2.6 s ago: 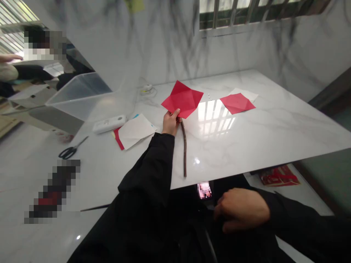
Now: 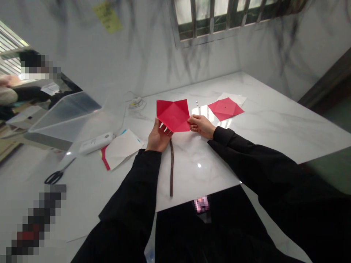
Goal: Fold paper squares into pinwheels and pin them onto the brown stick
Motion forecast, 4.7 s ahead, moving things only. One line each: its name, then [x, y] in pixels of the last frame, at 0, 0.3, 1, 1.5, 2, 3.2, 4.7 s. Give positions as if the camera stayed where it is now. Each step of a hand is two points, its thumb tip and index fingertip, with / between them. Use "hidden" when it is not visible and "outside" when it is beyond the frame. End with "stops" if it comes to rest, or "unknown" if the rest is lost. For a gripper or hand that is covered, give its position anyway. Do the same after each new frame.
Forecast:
red paper square: [173, 115] [171, 118] [177, 124] [179, 127] [179, 128] [180, 127] [185, 122]
left hand: [157, 116]/[164, 119] [170, 122]/[169, 120] [177, 128]/[175, 122] [177, 127]/[176, 122] [179, 128]/[177, 122] [174, 123]/[176, 122] [174, 130]/[173, 116]
right hand: [185, 121]/[192, 121] [184, 123]/[189, 123] [182, 123]/[181, 125] [181, 127]/[181, 126] [181, 126]/[183, 128] [181, 126]/[181, 127] [184, 120]/[185, 122]

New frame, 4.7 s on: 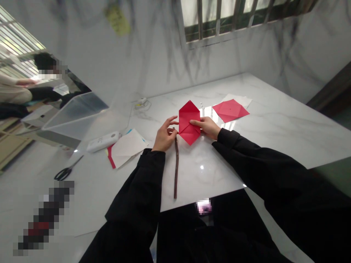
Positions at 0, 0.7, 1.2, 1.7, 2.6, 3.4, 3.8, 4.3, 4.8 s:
red paper square: [189, 123] [186, 121] [183, 124] [181, 125] [183, 124] stops
left hand: [179, 131]/[177, 117] [187, 130]/[181, 122] [183, 127]/[178, 122] [181, 127]/[178, 124] [184, 128]/[183, 125] stops
right hand: [188, 121]/[190, 123] [185, 124]/[186, 126] [183, 128]/[184, 131] [184, 126]/[184, 130] [186, 126]/[186, 128] [186, 126]/[186, 130] stops

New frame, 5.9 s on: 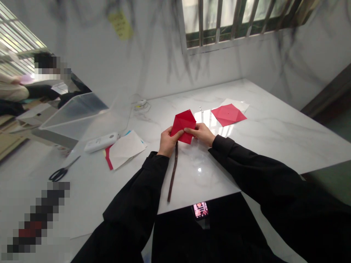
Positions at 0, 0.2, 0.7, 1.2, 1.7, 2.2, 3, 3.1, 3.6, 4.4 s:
red paper square: [184, 126] [185, 130] [185, 139] [186, 138] [186, 130] stops
left hand: [184, 131]/[182, 127] [184, 133]/[183, 128] [187, 139]/[184, 132] [188, 138]/[184, 129] [185, 133]/[185, 130] stops
right hand: [183, 129]/[186, 133] [195, 113]/[189, 125] [188, 130]/[189, 134] [186, 137]/[186, 138] [186, 128]/[185, 129] stops

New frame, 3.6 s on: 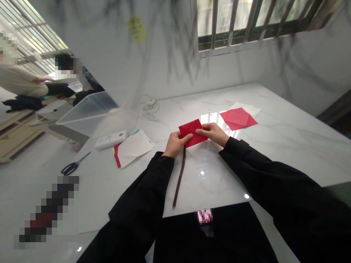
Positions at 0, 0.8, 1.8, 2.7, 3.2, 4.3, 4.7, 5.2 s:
small silver pin: hidden hidden hidden hidden [212, 115] [200, 121] [191, 134] [192, 134]
right hand: [195, 131]/[194, 132] [194, 133]/[194, 132] [197, 125]/[197, 131] [212, 121]/[211, 118] [214, 114]/[213, 115] [199, 124]/[201, 124] [192, 134]/[193, 135] [191, 135]/[193, 135]

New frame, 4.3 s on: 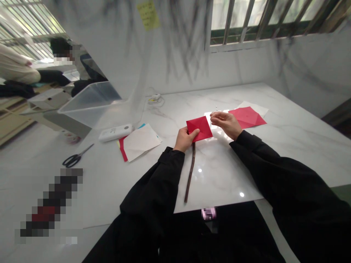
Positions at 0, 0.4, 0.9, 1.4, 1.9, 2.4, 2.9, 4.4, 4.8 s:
red paper square: [199, 129] [199, 128] [200, 129] [199, 128] [201, 128] [202, 126] [209, 124] [214, 130] [214, 130]
brown stick: [191, 171] [191, 171] [191, 171] [191, 171] [191, 171] [191, 171] [191, 171] [189, 156] [189, 156]
small silver pin: [211, 117] [201, 129] [202, 130] [201, 129] hidden hidden hidden hidden hidden
left hand: [201, 129]/[198, 130] [202, 129]/[199, 129] [202, 130]/[200, 128] [203, 129]/[200, 127] [203, 129]/[201, 128] [202, 129]/[200, 125] [192, 127]/[191, 126] [206, 133]/[206, 129] [206, 134]/[206, 129]
right hand: [211, 120]/[211, 120] [202, 130]/[202, 130] [202, 130]/[202, 130] [201, 130]/[202, 129] [202, 128]/[202, 120] [203, 128]/[202, 123] [211, 124]/[208, 122] [212, 129]/[212, 129] [212, 129]/[212, 129]

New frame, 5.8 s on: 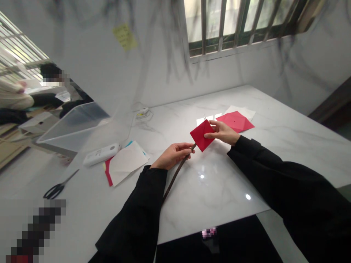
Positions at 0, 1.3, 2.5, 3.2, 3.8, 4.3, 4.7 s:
red paper square: [202, 135] [189, 123] [189, 124] stops
left hand: [193, 152]/[195, 147] [184, 141]/[183, 138] [185, 141]/[184, 138] stops
right hand: [204, 137]/[201, 127] [193, 150]/[199, 155] [195, 145]/[197, 148] [206, 140]/[203, 131] [205, 140]/[202, 136] [203, 142]/[202, 145] [206, 139]/[202, 141]

